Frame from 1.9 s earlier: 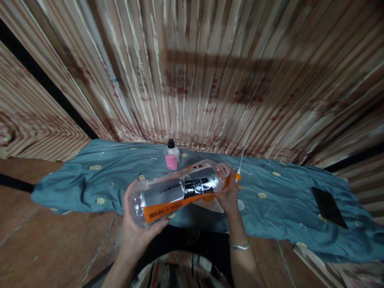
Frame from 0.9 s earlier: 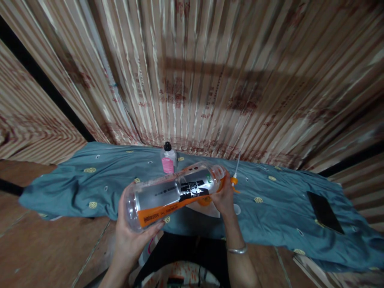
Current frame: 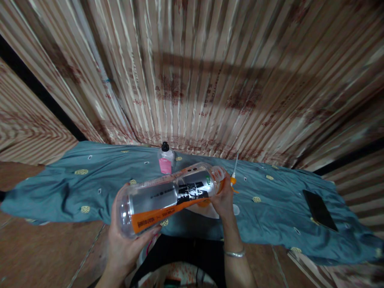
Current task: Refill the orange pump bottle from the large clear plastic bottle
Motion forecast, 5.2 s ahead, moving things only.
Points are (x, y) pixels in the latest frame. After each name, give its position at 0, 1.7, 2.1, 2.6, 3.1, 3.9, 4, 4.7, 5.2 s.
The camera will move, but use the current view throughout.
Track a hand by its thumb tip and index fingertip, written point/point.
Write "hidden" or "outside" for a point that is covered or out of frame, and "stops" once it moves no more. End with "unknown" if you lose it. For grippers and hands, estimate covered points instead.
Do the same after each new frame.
large clear plastic bottle with orange and silver label: (172, 197) (171, 201) (172, 201) (172, 201) (171, 202) stops
left hand: (160, 216)/(127, 186) (160, 221)/(126, 190) (158, 221)/(127, 191) (158, 219)/(126, 191) (160, 219)/(126, 189) (161, 226)/(123, 191) (159, 227)/(122, 191) (159, 226)/(123, 190) (158, 229)/(124, 191)

